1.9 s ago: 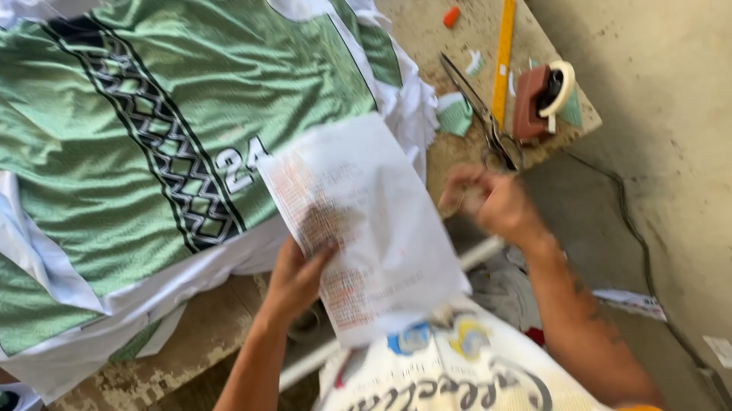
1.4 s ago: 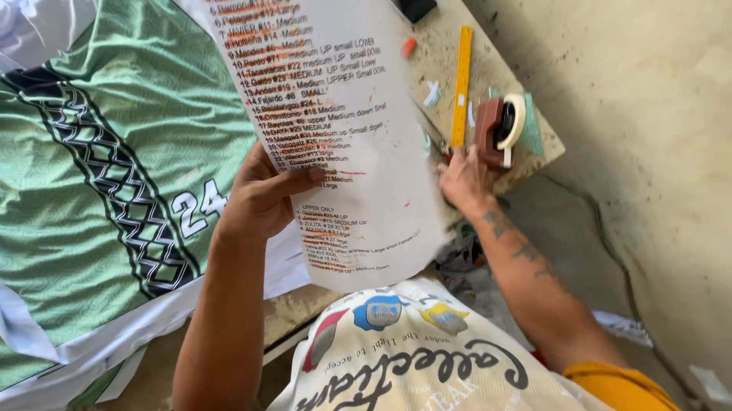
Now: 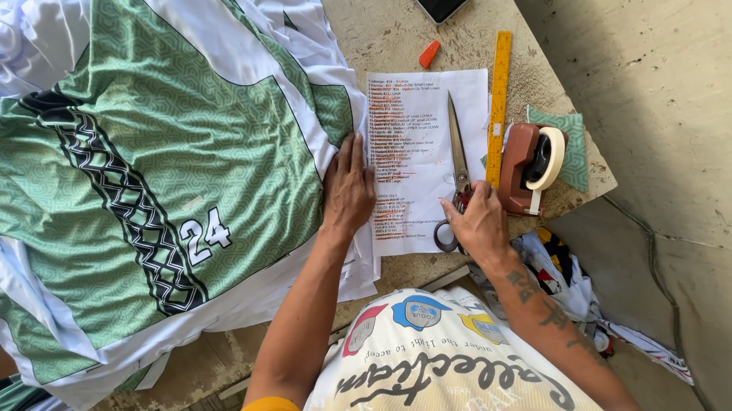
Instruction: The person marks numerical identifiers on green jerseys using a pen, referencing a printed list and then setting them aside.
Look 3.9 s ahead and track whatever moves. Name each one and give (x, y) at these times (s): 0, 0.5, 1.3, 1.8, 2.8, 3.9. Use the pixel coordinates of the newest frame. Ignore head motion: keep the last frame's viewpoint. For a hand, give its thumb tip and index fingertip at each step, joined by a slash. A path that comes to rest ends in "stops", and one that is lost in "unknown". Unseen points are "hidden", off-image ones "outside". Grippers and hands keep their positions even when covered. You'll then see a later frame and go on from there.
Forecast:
red pen: (465, 199) (418, 226) (345, 208) (218, 179) (213, 171) (202, 179)
left hand: (372, 166)/(359, 132) (259, 222)/(245, 205) (195, 218)/(172, 202) (220, 214)/(196, 183) (192, 213)/(167, 177) (181, 206)/(157, 183)
right hand: (447, 201)/(471, 189) (398, 226)/(403, 186) (369, 179)/(334, 201) (191, 178)/(198, 180) (197, 179)/(188, 167) (180, 183)/(191, 181)

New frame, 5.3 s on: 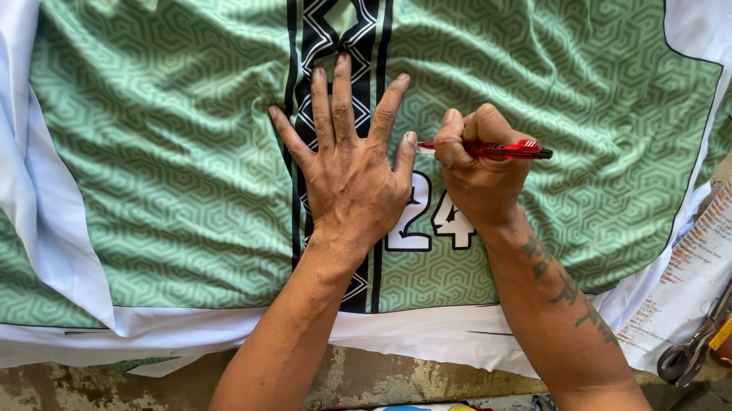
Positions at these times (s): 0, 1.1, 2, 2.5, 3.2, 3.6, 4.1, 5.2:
red pen: (486, 150) (492, 145) (495, 145) (499, 146) (509, 143) (503, 146) (508, 145) (528, 140)
left hand: (414, 135)/(403, 73) (445, 152)/(403, 69) (410, 149)/(403, 71) (412, 151)/(404, 73) (434, 148)/(401, 69) (418, 148)/(401, 70) (418, 148)/(401, 69) (434, 149)/(417, 71)
right hand: (451, 116)/(484, 154) (458, 112)/(485, 154) (462, 112)/(487, 155) (466, 112)/(490, 154) (474, 110)/(505, 150) (466, 115)/(495, 154) (472, 112)/(501, 153) (491, 130)/(522, 153)

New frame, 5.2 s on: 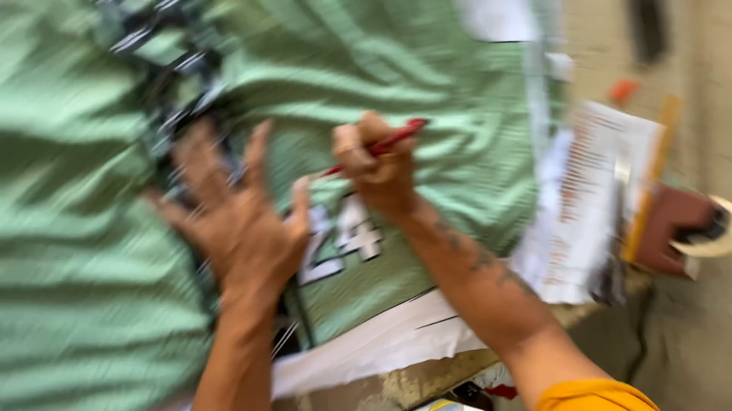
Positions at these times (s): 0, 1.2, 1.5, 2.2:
red pen: (375, 148) (390, 157) (379, 162) (378, 161)
right hand: (342, 149)/(375, 160) (347, 134)/(381, 167) (338, 141)/(372, 169) (342, 143)/(377, 166)

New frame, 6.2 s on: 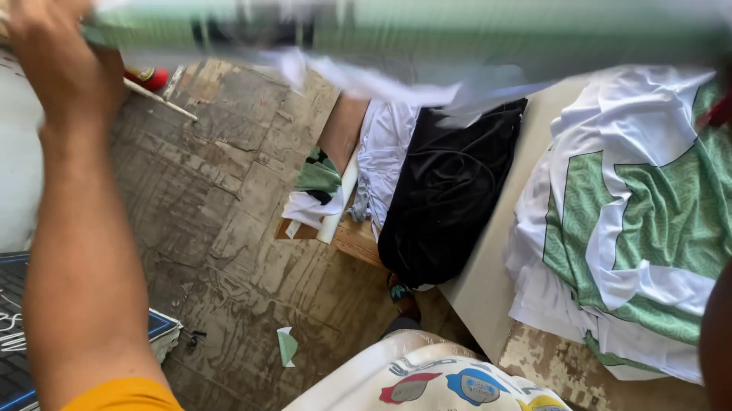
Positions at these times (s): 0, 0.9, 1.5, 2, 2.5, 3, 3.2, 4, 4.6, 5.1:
red pen: (716, 112) outside outside outside outside outside outside outside outside outside
green jersey number 24: (377, 34) (374, 150) stops
green jersey number 8: (646, 217) (646, 217) outside outside outside stops
left hand: (123, 25)/(117, 31) (564, 286)/(571, 271) (588, 287)/(601, 288) outside outside outside outside outside outside outside
right hand: (646, 112)/(694, 54) outside outside outside outside outside outside outside outside outside

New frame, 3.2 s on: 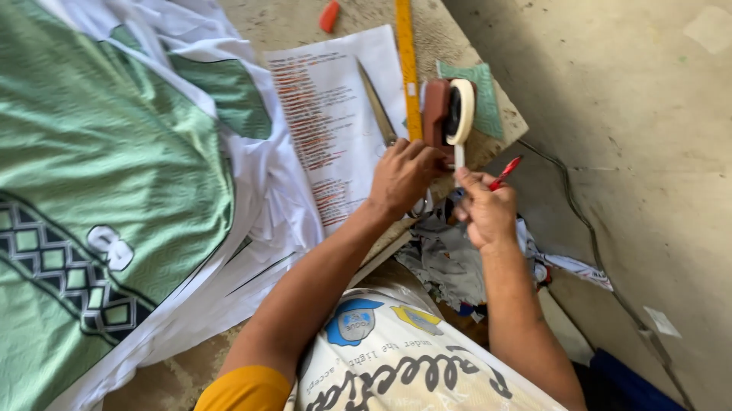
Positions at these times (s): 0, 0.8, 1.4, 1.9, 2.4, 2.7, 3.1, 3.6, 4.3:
red pen: (495, 183) (511, 206) (46, 194) (56, 199) (138, 157) (357, 199) (410, 159) (344, 51) (382, 95)
small strip of masking tape: (460, 158) (470, 189) (67, 226) (76, 224) stops
left hand: (444, 168)/(439, 156) (375, 203)/(364, 176) (75, 280)/(34, 274) (72, 220)/outside (55, 236)/(15, 229) (193, 227)/(159, 206) (329, 142)/(307, 103) (326, 148)/(302, 102) (312, 147)/(273, 99)
right hand: (459, 169)/(459, 179) (464, 182)/(465, 188) (80, 226)/(36, 198) (83, 223)/(64, 198) (142, 190)/(134, 150) (332, 204)/(343, 202) (400, 142)/(381, 161) (323, 52)/(323, 51) (362, 75)/(359, 59)

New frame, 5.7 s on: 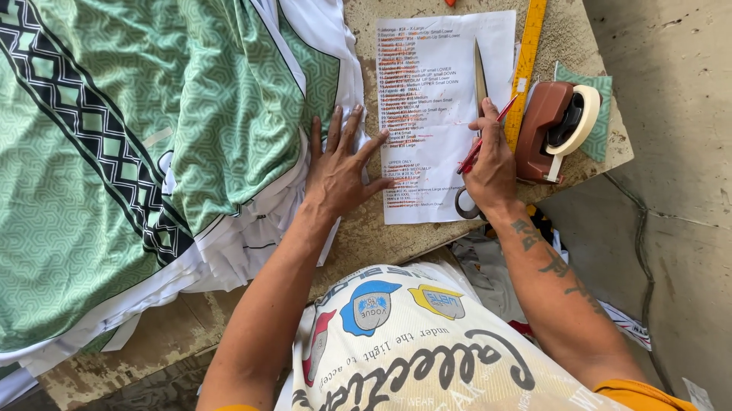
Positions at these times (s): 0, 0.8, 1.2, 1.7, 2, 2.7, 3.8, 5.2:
red pen: (486, 137) (462, 109) (460, 106) (457, 107) (458, 106) (417, 114) (453, 107) (344, 167)
green jersey number 8: (132, 131) (132, 131) (132, 131) (132, 131) (132, 131) (132, 131) (132, 131) (115, 166)
left hand: (400, 184)/(388, 133) (399, 197)/(384, 145) (397, 180)/(383, 147) (388, 165)/(375, 112) (387, 164)/(374, 115) (386, 161)/(373, 116) (386, 161)/(373, 115) (296, 186)/(292, 152)
right hand: (474, 138)/(468, 125) (436, 103)/(438, 92) (433, 99)/(434, 91) (432, 100)/(433, 91) (433, 100)/(432, 91) (398, 105)/(400, 105) (432, 100)/(433, 101) (325, 161)/(315, 140)

